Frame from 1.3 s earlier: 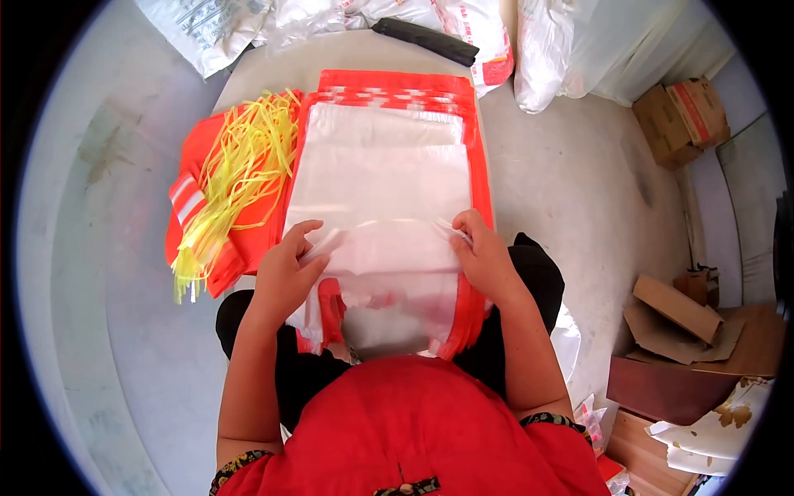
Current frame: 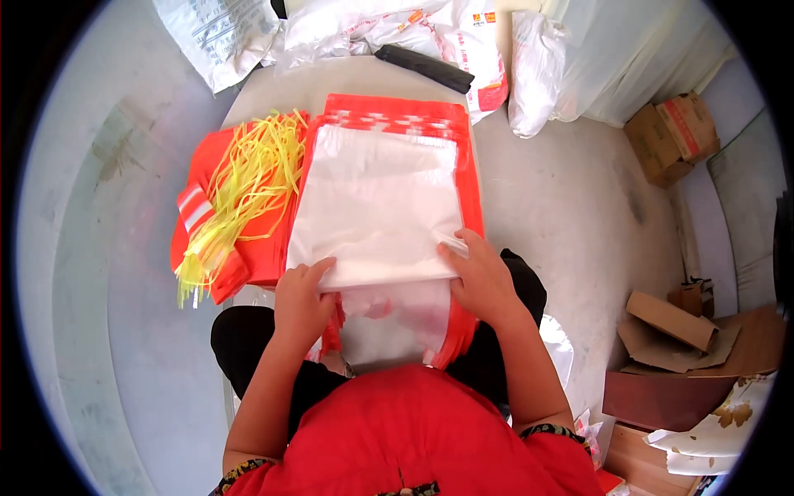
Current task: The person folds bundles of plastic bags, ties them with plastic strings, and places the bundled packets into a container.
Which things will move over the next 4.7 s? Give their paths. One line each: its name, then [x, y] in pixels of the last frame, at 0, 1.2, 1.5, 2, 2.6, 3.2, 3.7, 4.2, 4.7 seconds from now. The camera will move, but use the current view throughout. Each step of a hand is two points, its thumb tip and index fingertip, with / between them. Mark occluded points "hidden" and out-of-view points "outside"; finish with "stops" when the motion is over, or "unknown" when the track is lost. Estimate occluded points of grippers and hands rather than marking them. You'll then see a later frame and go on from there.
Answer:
folded bundle of white plastic bags: [377, 246] [394, 247] [403, 244] [403, 242] [428, 239] [435, 240] [422, 236] [418, 231] [412, 234]
left hand: [329, 293]/[331, 261] [331, 229]/[322, 229] [385, 276]/[395, 241] [359, 255]/[373, 231] [406, 273]/[389, 226] [415, 293]/[407, 241] [427, 316]/[434, 259] [406, 307]/[433, 287] [401, 309]/[425, 297]
right hand: [460, 278]/[447, 249] [457, 242]/[460, 217] [458, 243]/[467, 215] [448, 261]/[431, 230] [472, 244]/[475, 218] [455, 250]/[469, 213] [437, 238]/[445, 208] [423, 209]/[444, 174] [413, 191]/[419, 162]

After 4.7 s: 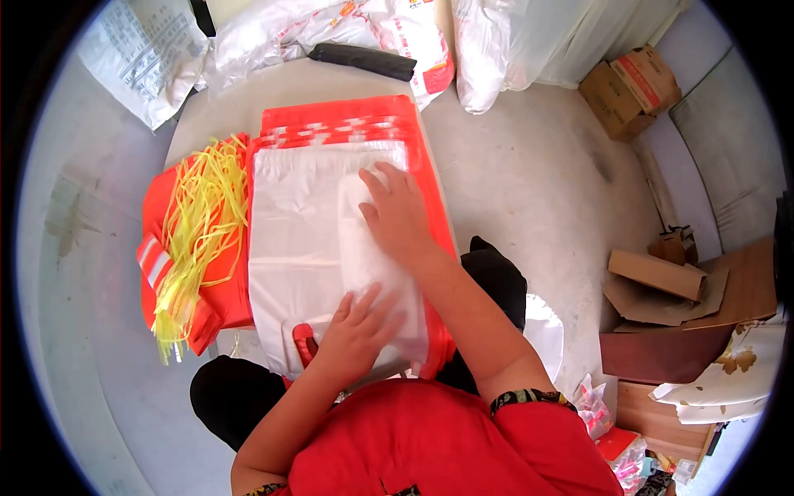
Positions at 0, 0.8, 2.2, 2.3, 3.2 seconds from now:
folded bundle of white plastic bags: [372, 253] [375, 249] [371, 255] [376, 255] [410, 249]
left hand: [376, 332]/[398, 316] [385, 339]/[407, 325] [372, 355]/[378, 336] [312, 330]/[304, 307] [207, 255]/[232, 240]
right hand: [365, 206]/[366, 173] [403, 235]/[400, 203] [389, 260]/[407, 202] [387, 257]/[410, 199] [423, 248]/[419, 227]

